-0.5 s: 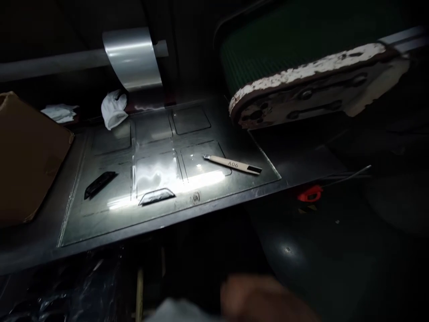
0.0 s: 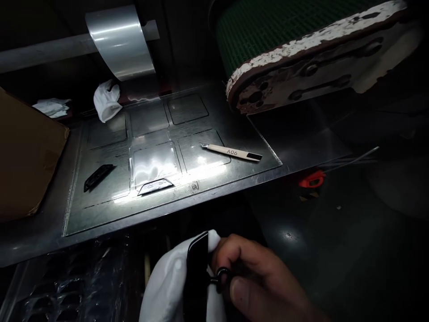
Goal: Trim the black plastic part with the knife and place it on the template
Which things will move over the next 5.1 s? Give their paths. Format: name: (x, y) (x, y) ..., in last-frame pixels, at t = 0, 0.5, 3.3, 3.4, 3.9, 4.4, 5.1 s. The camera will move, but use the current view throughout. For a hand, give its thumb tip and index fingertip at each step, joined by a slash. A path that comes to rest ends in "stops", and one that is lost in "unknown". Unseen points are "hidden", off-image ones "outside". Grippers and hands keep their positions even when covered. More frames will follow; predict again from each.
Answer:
black plastic part: (197, 273) (201, 259) hidden (127, 278) (163, 258) (170, 261) (165, 257)
white-handled trimming knife: (232, 152) (232, 152) (218, 150) (218, 149) (186, 241) (186, 248) (184, 268)
black plastic sprue: (222, 277) (221, 264) hidden hidden hidden hidden hidden
right hand: (230, 289)/(222, 286) (222, 270)/(214, 264) (221, 148)/(217, 144) (217, 155)/(212, 153) (189, 246)/(175, 243) (191, 252)/(187, 264) (193, 274)/(178, 273)

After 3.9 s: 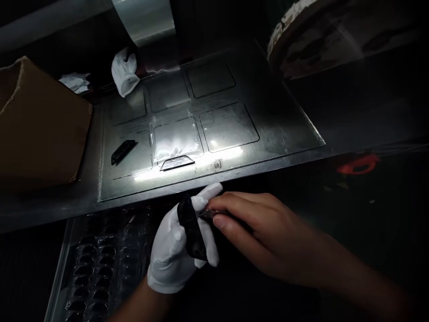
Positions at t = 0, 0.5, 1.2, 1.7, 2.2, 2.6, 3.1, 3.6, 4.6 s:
black plastic part: (191, 228) (197, 231) (193, 228) (196, 231) (203, 237) (206, 236) (196, 231) (195, 227) (195, 225)
white-handled trimming knife: (214, 215) (212, 222) (210, 239) (258, 216) (214, 213) (217, 209) (223, 201) (215, 213) (217, 219)
left hand: (180, 224)/(202, 197) (194, 227)/(215, 207) (186, 221)/(208, 207) (190, 229)/(213, 215) (212, 237)/(215, 222) (214, 233)/(219, 223) (191, 224)/(213, 214) (197, 227)/(208, 200) (198, 222)/(206, 201)
right hand: (216, 220)/(201, 216) (217, 226)/(212, 236) (219, 246)/(203, 243) (244, 216)/(220, 198) (226, 220)/(209, 207) (233, 213)/(216, 206) (231, 210)/(222, 202) (228, 225)/(215, 221) (236, 231)/(223, 230)

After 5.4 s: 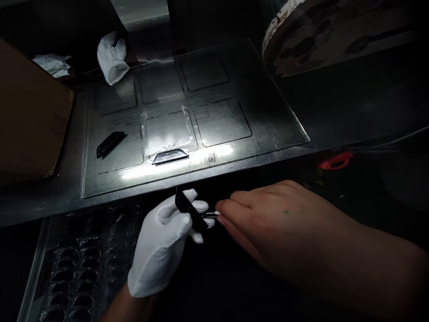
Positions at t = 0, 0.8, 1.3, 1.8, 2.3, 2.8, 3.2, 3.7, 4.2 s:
black plastic part: (190, 212) (187, 208) (186, 207) (178, 213) (206, 210) (184, 210) (177, 209) (172, 215) (162, 211)
white-handled trimming knife: (214, 215) (216, 219) (215, 216) (257, 125) (273, 122) stops
red air blow gun: (335, 162) (335, 162) (335, 162) (335, 162) (333, 162) (272, 195) (213, 226) stops
left hand: (190, 208)/(192, 192) (184, 200)/(187, 188) (182, 204)/(183, 189) (170, 209)/(177, 194) (207, 206)/(204, 197) (181, 204)/(183, 204) (174, 205)/(175, 203) (178, 214)/(176, 215) (171, 209)/(170, 208)
right hand: (236, 223)/(237, 230) (235, 226)/(238, 234) (229, 219)/(227, 223) (257, 128)/(250, 113) (309, 159)/(303, 159) unknown

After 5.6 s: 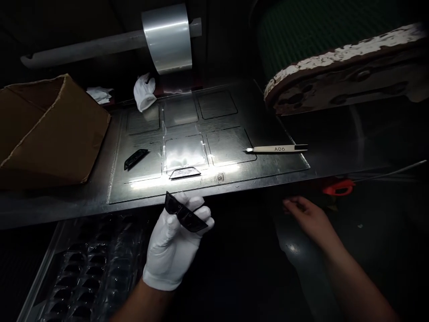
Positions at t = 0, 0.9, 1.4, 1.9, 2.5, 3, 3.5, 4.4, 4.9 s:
black plastic part: (185, 215) (196, 224) (205, 255) (194, 236) (190, 235) (186, 229) (173, 228) (178, 251) (181, 235)
white-handled trimming knife: (276, 148) (276, 148) (276, 148) (276, 148) (276, 148) (276, 148) (275, 151) (231, 232) (227, 232)
left hand: (174, 213)/(181, 198) (191, 227)/(192, 207) (221, 264)/(213, 235) (194, 248)/(195, 220) (187, 250)/(188, 221) (178, 235)/(182, 215) (166, 231)/(171, 214) (192, 259)/(189, 229) (179, 243)/(175, 218)
right hand: (280, 196)/(279, 201) (227, 236)/(225, 233) (227, 236)/(226, 236) (233, 236)/(240, 243) (220, 228)/(232, 242) (234, 207)/(241, 220) (271, 158)/(264, 154) (241, 239)/(219, 220) (240, 242)/(219, 222)

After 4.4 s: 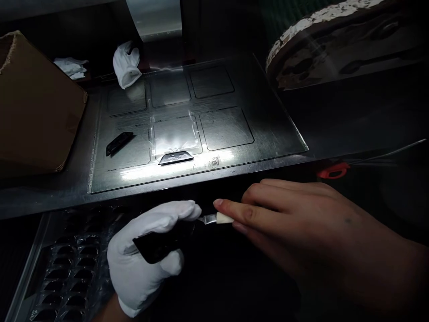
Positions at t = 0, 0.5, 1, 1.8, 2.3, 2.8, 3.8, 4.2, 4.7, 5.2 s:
black plastic part: (164, 242) (170, 223) (169, 211) (170, 213) (172, 214) (171, 218) (175, 138) (168, 140) stops
white-handled trimming knife: (227, 218) (223, 219) (230, 214) (222, 217) (231, 221) (269, 125) (280, 117) (280, 117) (278, 117) (276, 116)
left hand: (181, 251)/(178, 217) (167, 232)/(163, 205) (157, 212)/(167, 193) (159, 220)/(167, 198) (161, 219)/(168, 198) (154, 219)/(166, 197) (131, 173)/(131, 159) (126, 153)/(128, 147) (127, 153)/(129, 147) (145, 141)/(146, 127)
right hand: (238, 225)/(214, 206) (237, 228)/(214, 208) (242, 225)/(222, 209) (232, 224)/(222, 215) (242, 228)/(221, 218) (271, 131)/(265, 117) (189, 146)/(192, 150) (179, 135)/(188, 139) (229, 124)/(226, 125) (271, 124)/(267, 117)

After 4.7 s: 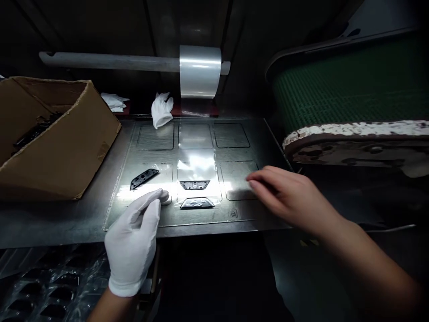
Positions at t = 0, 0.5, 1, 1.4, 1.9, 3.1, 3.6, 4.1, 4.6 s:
white-handled trimming knife: (292, 184) (291, 183) (189, 192) (191, 194) (270, 182) (249, 174) stops
black plastic part in clear film: (197, 203) (197, 203) (197, 203) (197, 203) (197, 203) (208, 282) (144, 295) (128, 270) (115, 249)
left hand: (159, 200)/(160, 192) (177, 190)/(179, 176) (173, 195)/(181, 186) (172, 195)/(181, 195) (178, 195)/(183, 191) (209, 278)/(212, 272) (141, 284)/(140, 293) unknown
right hand: (252, 185)/(247, 183) (285, 188)/(281, 180) (202, 192)/(190, 187) (208, 192)/(195, 188) (278, 186)/(265, 177) (216, 293)/(216, 296) (187, 290)/(189, 298) (189, 283)/(187, 287) (189, 283)/(187, 288)

